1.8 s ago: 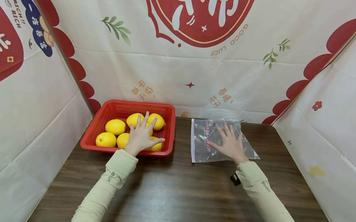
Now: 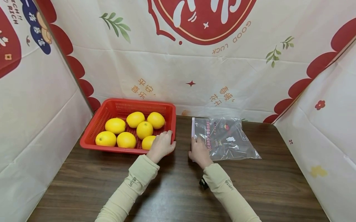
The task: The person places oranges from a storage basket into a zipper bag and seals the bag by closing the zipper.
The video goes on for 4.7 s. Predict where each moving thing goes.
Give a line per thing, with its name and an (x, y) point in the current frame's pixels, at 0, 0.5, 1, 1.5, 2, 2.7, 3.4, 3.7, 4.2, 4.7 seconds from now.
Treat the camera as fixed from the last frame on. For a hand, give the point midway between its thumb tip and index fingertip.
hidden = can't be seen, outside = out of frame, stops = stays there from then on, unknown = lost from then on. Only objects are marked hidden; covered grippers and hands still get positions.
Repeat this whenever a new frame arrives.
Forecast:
clear zipper bag: (222, 139) (222, 139) (223, 139) (221, 139) (221, 137) (218, 134) (212, 125) (207, 123) stops
left hand: (179, 140) (179, 140) (179, 140) (179, 140) (179, 141) (179, 141) (179, 141) (181, 137) (201, 113) (202, 115)
right hand: (197, 145) (197, 149) (198, 152) (201, 152) (201, 145) (203, 139) (208, 131) (210, 131) (208, 131) (204, 129)

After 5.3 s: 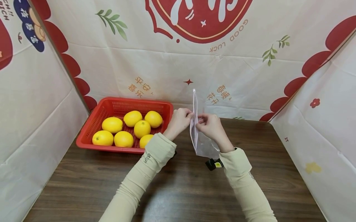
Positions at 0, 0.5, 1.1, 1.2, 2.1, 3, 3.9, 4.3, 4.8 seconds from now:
clear zipper bag: (202, 132) (203, 126) (206, 127) (207, 127) (211, 132) (206, 135) stops
yellow orange: (145, 141) (145, 141) (145, 141) (145, 141) (145, 141) (145, 141) (152, 141) stops
left hand: (199, 114) (189, 115) (187, 119) (189, 118) (194, 121) (177, 124) (162, 141) stops
right hand: (202, 121) (219, 119) (238, 127) (237, 126) (233, 122) (221, 123) (215, 125) stops

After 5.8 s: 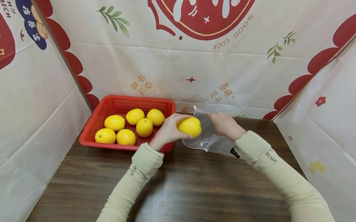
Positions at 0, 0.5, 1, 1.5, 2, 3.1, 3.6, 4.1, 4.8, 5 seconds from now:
yellow orange: (190, 127) (195, 133) (194, 136) (220, 137) (221, 146) stops
left hand: (197, 126) (203, 132) (201, 135) (198, 129) (199, 128) (147, 124) (136, 132) (137, 135) stops
right hand: (220, 125) (221, 124) (218, 123) (218, 119) (219, 118) stops

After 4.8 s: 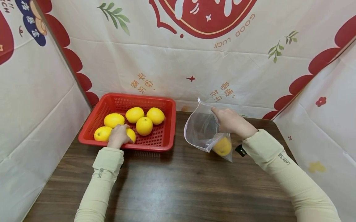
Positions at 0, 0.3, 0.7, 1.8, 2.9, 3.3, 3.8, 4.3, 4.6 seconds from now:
yellow orange: (128, 136) (129, 135) (130, 131) (195, 126) (192, 131) (200, 133) (210, 129) stops
left hand: (137, 134) (138, 134) (139, 130) (203, 124) (200, 130) (198, 128) (202, 127) (197, 124) (181, 117)

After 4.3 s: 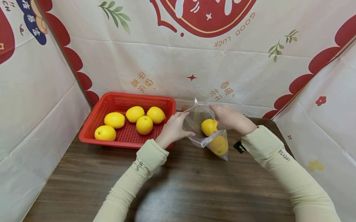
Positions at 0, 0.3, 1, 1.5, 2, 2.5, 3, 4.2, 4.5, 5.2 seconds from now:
yellow orange: (105, 133) (105, 133) (105, 133) (108, 131) (110, 132) (110, 132) (110, 129) (176, 113) (191, 119) (189, 127)
left hand: (197, 123) (181, 116) (123, 116) (118, 127) (117, 131) (116, 131) (117, 128) (183, 112) (197, 118) (196, 126)

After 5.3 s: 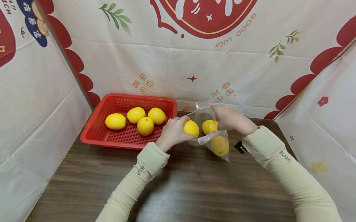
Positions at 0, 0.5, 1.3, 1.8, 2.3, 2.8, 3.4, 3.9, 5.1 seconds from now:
yellow orange: (190, 129) (200, 132) (201, 136) (201, 136) (201, 136) (201, 135) (201, 136) (201, 136) (202, 141)
yellow orange: (145, 126) (145, 126) (145, 126) (145, 126) (145, 126) (148, 127) (148, 127) (149, 120) (196, 127)
left hand: (197, 128) (194, 129) (196, 126) (180, 114) (160, 117) (157, 124) (156, 125) (159, 116) (202, 124)

